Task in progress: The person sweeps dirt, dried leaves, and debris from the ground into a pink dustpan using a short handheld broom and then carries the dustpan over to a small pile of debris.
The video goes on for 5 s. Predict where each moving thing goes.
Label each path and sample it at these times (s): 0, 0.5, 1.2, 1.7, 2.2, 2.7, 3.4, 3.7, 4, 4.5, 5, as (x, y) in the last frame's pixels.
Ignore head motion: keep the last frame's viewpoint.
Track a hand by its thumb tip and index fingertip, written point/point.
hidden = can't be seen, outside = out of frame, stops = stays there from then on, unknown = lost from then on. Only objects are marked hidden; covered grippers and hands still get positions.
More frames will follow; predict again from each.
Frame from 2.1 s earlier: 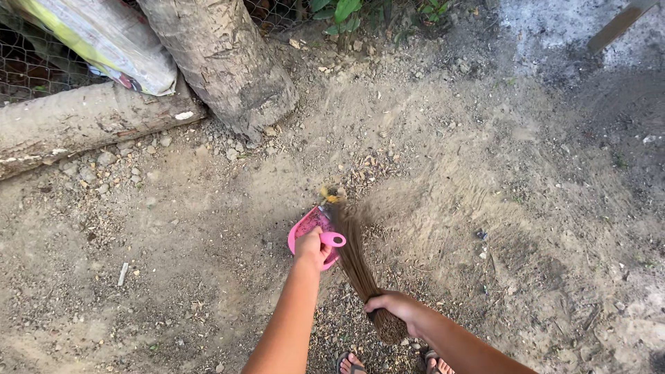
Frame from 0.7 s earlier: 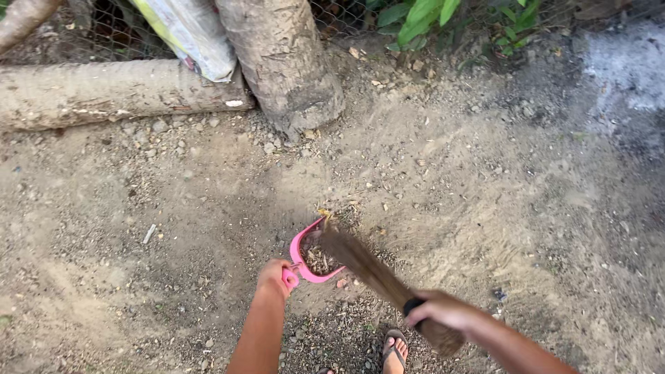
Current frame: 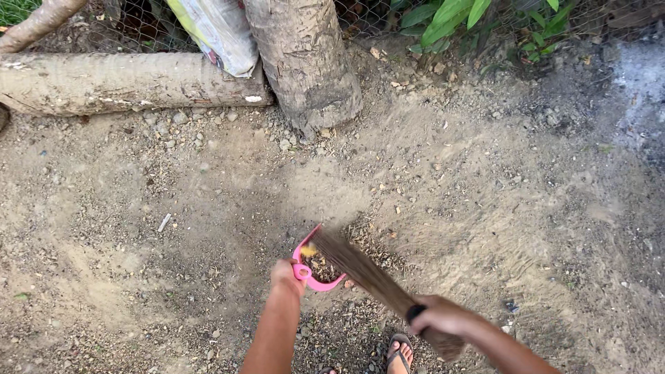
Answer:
pink long-handled dustpan: (315, 263) (322, 260) (313, 270) (311, 273) (293, 280) (297, 285) (341, 280) (411, 289) (504, 345) outside outside
short brown stick broom: (382, 288) (379, 286) (382, 300) (396, 336) (317, 347) (350, 312) (406, 354) outside outside outside outside
clump of dried leaves and dirt: (322, 261) (329, 256) (324, 263) (323, 267) (304, 272) (308, 278) (351, 271) (415, 277) (494, 326) outside outside
left hand: (294, 261)/(296, 258) (307, 271)/(306, 268) (302, 269)/(304, 266) (292, 271)/(293, 270) (292, 281)/(293, 280) (273, 292)/(277, 287) (301, 291)/(299, 291) (362, 294)/(362, 296) (447, 332)/(447, 332) outside outside
right hand: (410, 332)/(405, 304) (374, 322)/(378, 312) (366, 328)/(372, 319) outside/(402, 370) outside (337, 353)/(347, 337) outside outside outside outside outside

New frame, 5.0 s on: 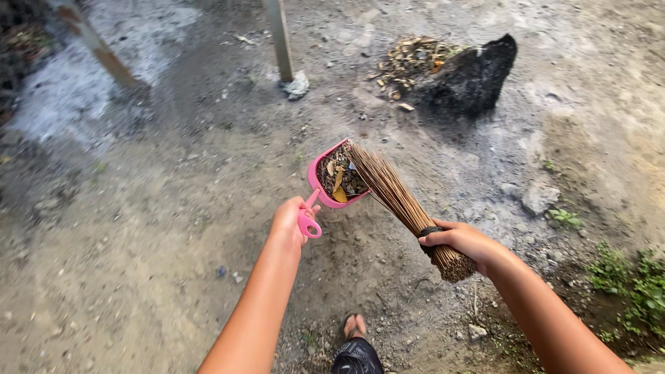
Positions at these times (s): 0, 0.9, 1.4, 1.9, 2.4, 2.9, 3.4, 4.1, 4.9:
pink long-handled dustpan: (337, 178) (410, 49) outside outside outside outside (394, 1) (284, 89) (222, 278)
short brown stick broom: (408, 211) (472, 59) outside outside outside outside (459, 4) (353, 71) (272, 196)
clump of dried leaves and dirt: (341, 176) (392, 97) (401, 49) (427, 19) (425, 52) (425, 52) (425, 52) (425, 52) hidden
left hand: (305, 205)/(309, 205) (382, 62)/(382, 65) outside outside outside outside (386, 30)/(386, 32) (299, 124)/(301, 125) (268, 314)/(267, 313)
right hand: (422, 241)/(418, 229) (481, 77)/(474, 82) outside/(508, 7) (528, 1)/outside (531, 3)/outside (519, 4)/(521, 6) (474, 15)/(474, 19) (376, 76)/(373, 82) (297, 187)/(299, 193)

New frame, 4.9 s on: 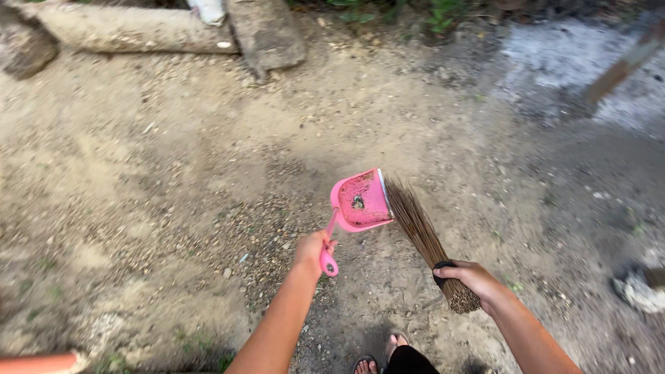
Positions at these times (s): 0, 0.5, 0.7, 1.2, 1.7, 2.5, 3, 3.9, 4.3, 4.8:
pink long-handled dustpan: (359, 203) (275, 217) (251, 229) (207, 288) (162, 333) (158, 319) (166, 310) (195, 287) (198, 280) (213, 267)
short brown stick broom: (429, 245) (343, 219) (326, 223) (269, 258) (267, 271) (256, 265) (261, 253) (290, 289) (305, 237) (300, 233)
left hand: (328, 238)/(330, 238) (254, 257)/(257, 256) (237, 270)/(239, 271) (203, 310)/(212, 313) (165, 364)/(177, 367) (166, 353)/(176, 357) (172, 344)/(182, 347) (200, 317)/(207, 319) (203, 313)/(209, 316) (207, 303)/(212, 306)
right hand: (438, 272)/(435, 273) (357, 235)/(361, 240) (339, 237)/(345, 230) (283, 262)/(288, 271) (276, 269)/(285, 273) (261, 281)/(274, 283) (266, 263)/(274, 266) (303, 285)/(314, 294) (315, 257)/(320, 253) (306, 240)/(315, 244)

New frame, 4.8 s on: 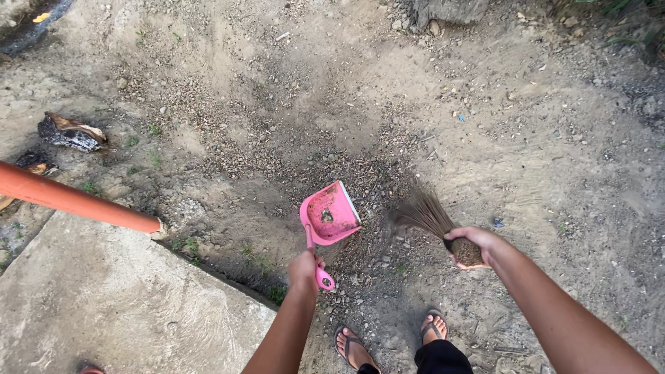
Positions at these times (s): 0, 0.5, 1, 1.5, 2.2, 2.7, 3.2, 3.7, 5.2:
pink long-handled dustpan: (329, 216) (307, 200) (289, 182) (289, 159) (286, 109) (270, 93) (262, 88) (254, 98) (316, 85)
short brown stick broom: (437, 225) (408, 233) (368, 235) (388, 207) (353, 174) (365, 166) (290, 162) (288, 163) (389, 140)
left hand: (312, 249)/(316, 255) (301, 243)/(304, 248) (285, 232)/(286, 231) (287, 204)/(289, 205) (272, 153)/(276, 156) (249, 130)/(252, 133) (240, 125)/(243, 128) (239, 128)/(241, 132) (289, 112)/(292, 116)
right hand: (445, 238)/(447, 244) (419, 239)/(421, 242) (376, 244)/(378, 251) (388, 233)/(394, 226) (352, 199)/(360, 192) (366, 176)/(370, 186) (296, 166)/(298, 178) (292, 168)/(292, 180) (391, 148)/(393, 159)

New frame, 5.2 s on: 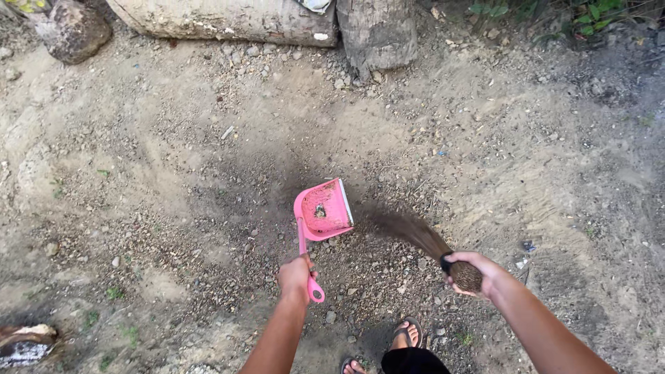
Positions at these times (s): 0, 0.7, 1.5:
pink long-handled dustpan: (322, 212) (361, 176) (386, 144)
short brown stick broom: (432, 246) (477, 220) (466, 226)
left hand: (306, 256)/(310, 259) (346, 221)/(350, 225) (363, 174)/(364, 180)
right hand: (445, 260)/(445, 264) (495, 252)/(492, 255) (487, 241)/(482, 250)

